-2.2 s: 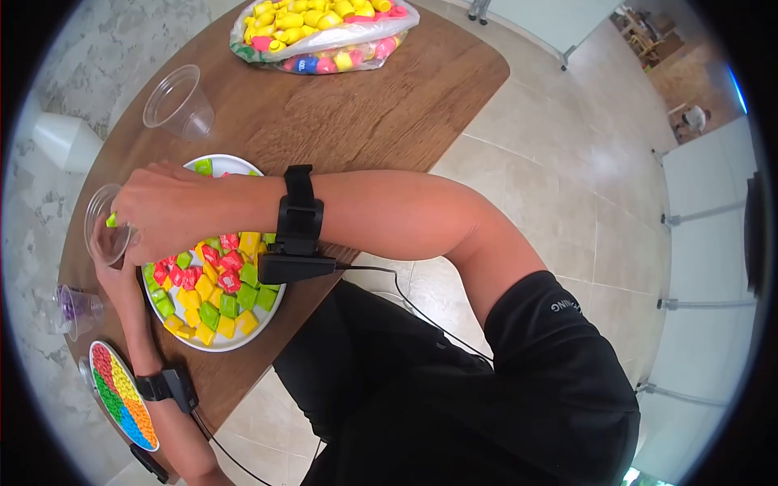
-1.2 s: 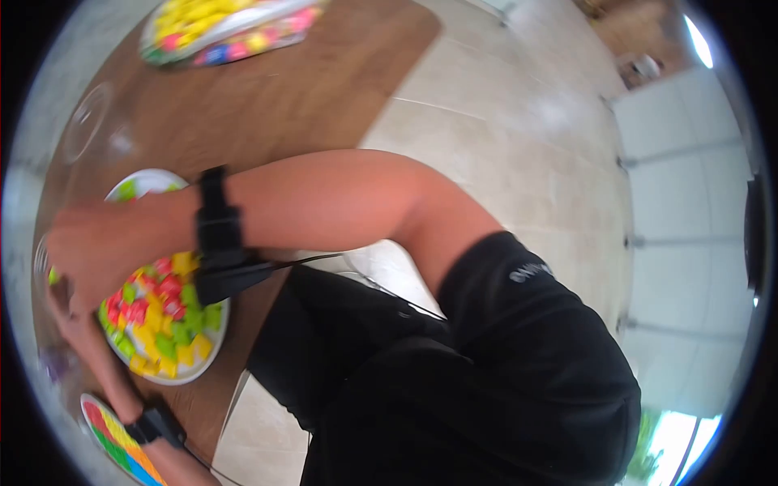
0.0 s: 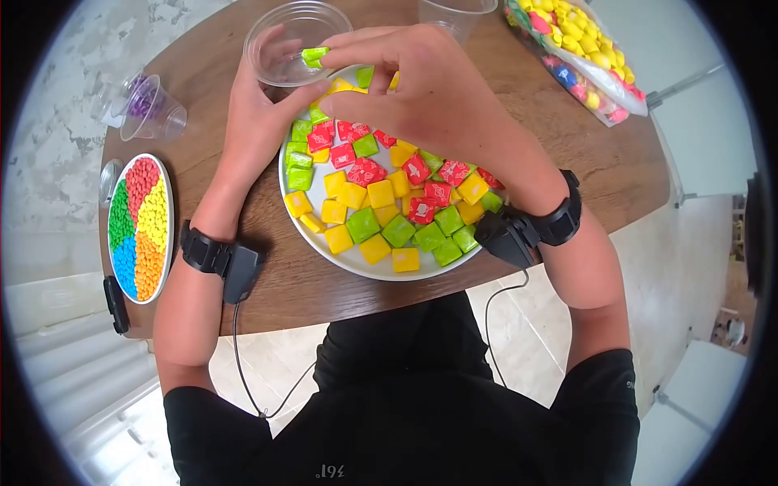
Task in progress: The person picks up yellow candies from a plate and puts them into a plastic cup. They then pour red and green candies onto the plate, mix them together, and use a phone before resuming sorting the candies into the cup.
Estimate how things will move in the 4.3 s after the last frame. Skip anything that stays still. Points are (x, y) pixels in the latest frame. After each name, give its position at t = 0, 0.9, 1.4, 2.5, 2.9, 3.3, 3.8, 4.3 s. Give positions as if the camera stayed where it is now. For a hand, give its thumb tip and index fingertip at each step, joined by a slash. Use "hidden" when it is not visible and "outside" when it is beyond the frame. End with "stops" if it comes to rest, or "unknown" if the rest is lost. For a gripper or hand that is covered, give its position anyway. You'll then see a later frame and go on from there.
green wrapped square candy: (314, 57) (321, 51) (323, 52) (323, 52) (324, 53) (323, 53) (324, 54) (303, 75)

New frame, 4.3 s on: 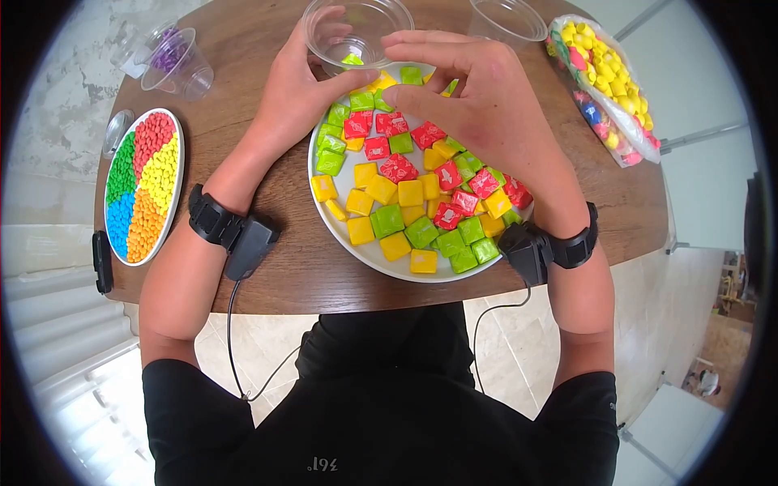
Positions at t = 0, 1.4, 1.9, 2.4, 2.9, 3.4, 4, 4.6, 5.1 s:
green wrapped square candy: hidden hidden hidden hidden hidden hidden hidden (425, 58) (421, 25)
clear plastic cup: (357, 33) (342, 25) (342, 27) (344, 26) (352, 28) (355, 35) stops
right hand: (396, 97)/(392, 53) (376, 147)/(375, 124) (375, 143)/(383, 129) (379, 145)/(380, 125) (407, 136)/(399, 114) (403, 121)/(401, 111) (415, 75)/(422, 73) (427, 35)/(438, 75) (453, 20)/(429, 47)

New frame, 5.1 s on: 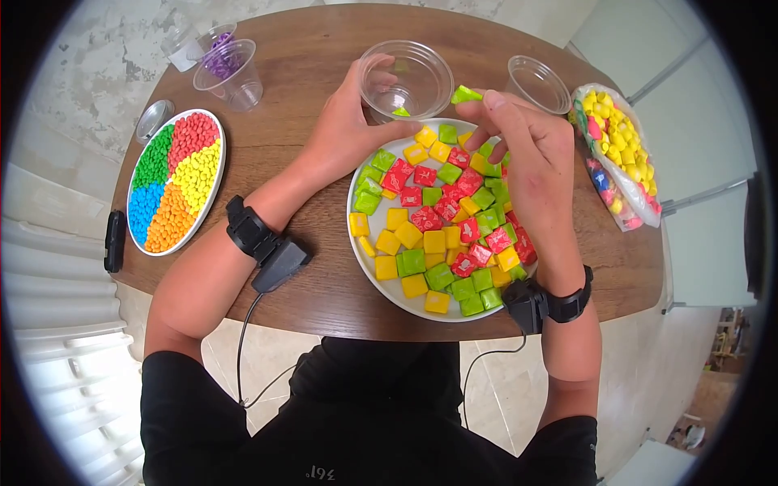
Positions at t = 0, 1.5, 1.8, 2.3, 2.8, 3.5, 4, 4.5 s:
green wrapped square candy: (466, 95) (463, 111) (463, 112) (464, 113) (465, 114) (456, 87) (444, 63) (423, 81)
right hand: (493, 96)/(468, 114) (461, 118)/(460, 125) (462, 114)/(485, 155) (461, 116)/(488, 156) (461, 116)/(461, 131) (463, 120)/(466, 102) (449, 140)/(464, 79) (416, 182)/(443, 94)

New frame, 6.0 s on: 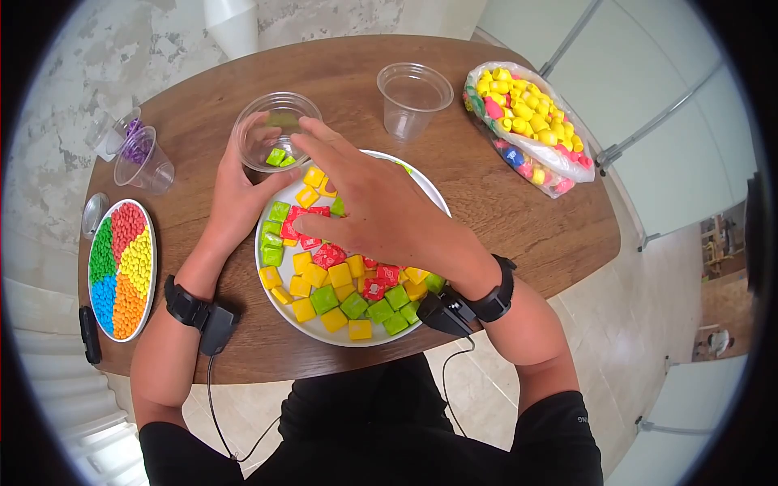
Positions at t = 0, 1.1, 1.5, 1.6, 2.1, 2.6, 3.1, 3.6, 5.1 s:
clear plastic cup: (278, 134) (283, 127) (281, 118) (288, 114) (287, 124) (286, 125) (291, 122) (281, 153) (187, 234)
clear plastic cup: (412, 98) (264, 72) (190, 158) (185, 162) (142, 267) stops
white plate of color-sorted small candies: (122, 270) (122, 270) (122, 270) (122, 270) (122, 270) (121, 271) (120, 273) (120, 272) (244, 170)
left hand: (290, 173)/(267, 113) (299, 166)/(265, 118) (287, 157)/(264, 118) (288, 162)/(267, 125) (304, 166)/(264, 119) (307, 162)/(265, 117) (308, 162)/(269, 117) (295, 188)/(263, 145) (201, 254)/(180, 223)
right hand: (301, 226)/(308, 142) (286, 84)/(294, 79) (181, 191)/(183, 173) (176, 198)/(172, 169) (143, 243)/(156, 237) (145, 245)/(154, 247) (143, 250)/(150, 254) (147, 246)/(150, 253) (288, 172)/(291, 173)

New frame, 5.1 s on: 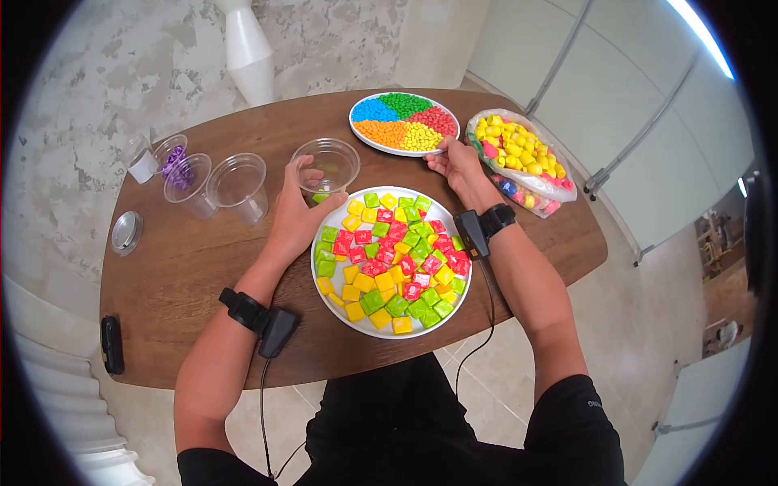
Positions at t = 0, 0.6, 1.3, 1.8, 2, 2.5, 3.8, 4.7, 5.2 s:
plastic bag of mostly yellow candies: (520, 159) (520, 159) (520, 159) (507, 155) (502, 147) (489, 148) stops
right hand: (438, 140)/(437, 143) (435, 143)/(433, 146) (485, 191)/(480, 199) (501, 202)/(516, 208) (492, 190)/(507, 195) (442, 157)/(442, 168) (383, 192)/(390, 198) (367, 229)/(368, 227) (359, 245)/(366, 239)

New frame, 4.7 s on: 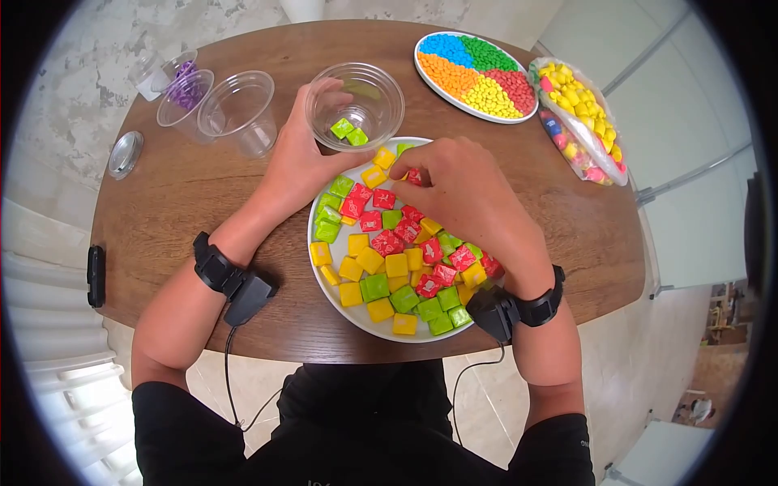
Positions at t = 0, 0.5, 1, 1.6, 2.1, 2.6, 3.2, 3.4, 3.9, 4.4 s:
right hand: (405, 186)/(407, 182) (390, 204)/(401, 197) (390, 206)/(399, 199) (390, 202)/(399, 198) (388, 200)/(398, 198) (391, 203)/(400, 199) (392, 206)/(400, 205) (391, 206)/(400, 205) (392, 213)/(399, 209) (397, 225)/(412, 213)

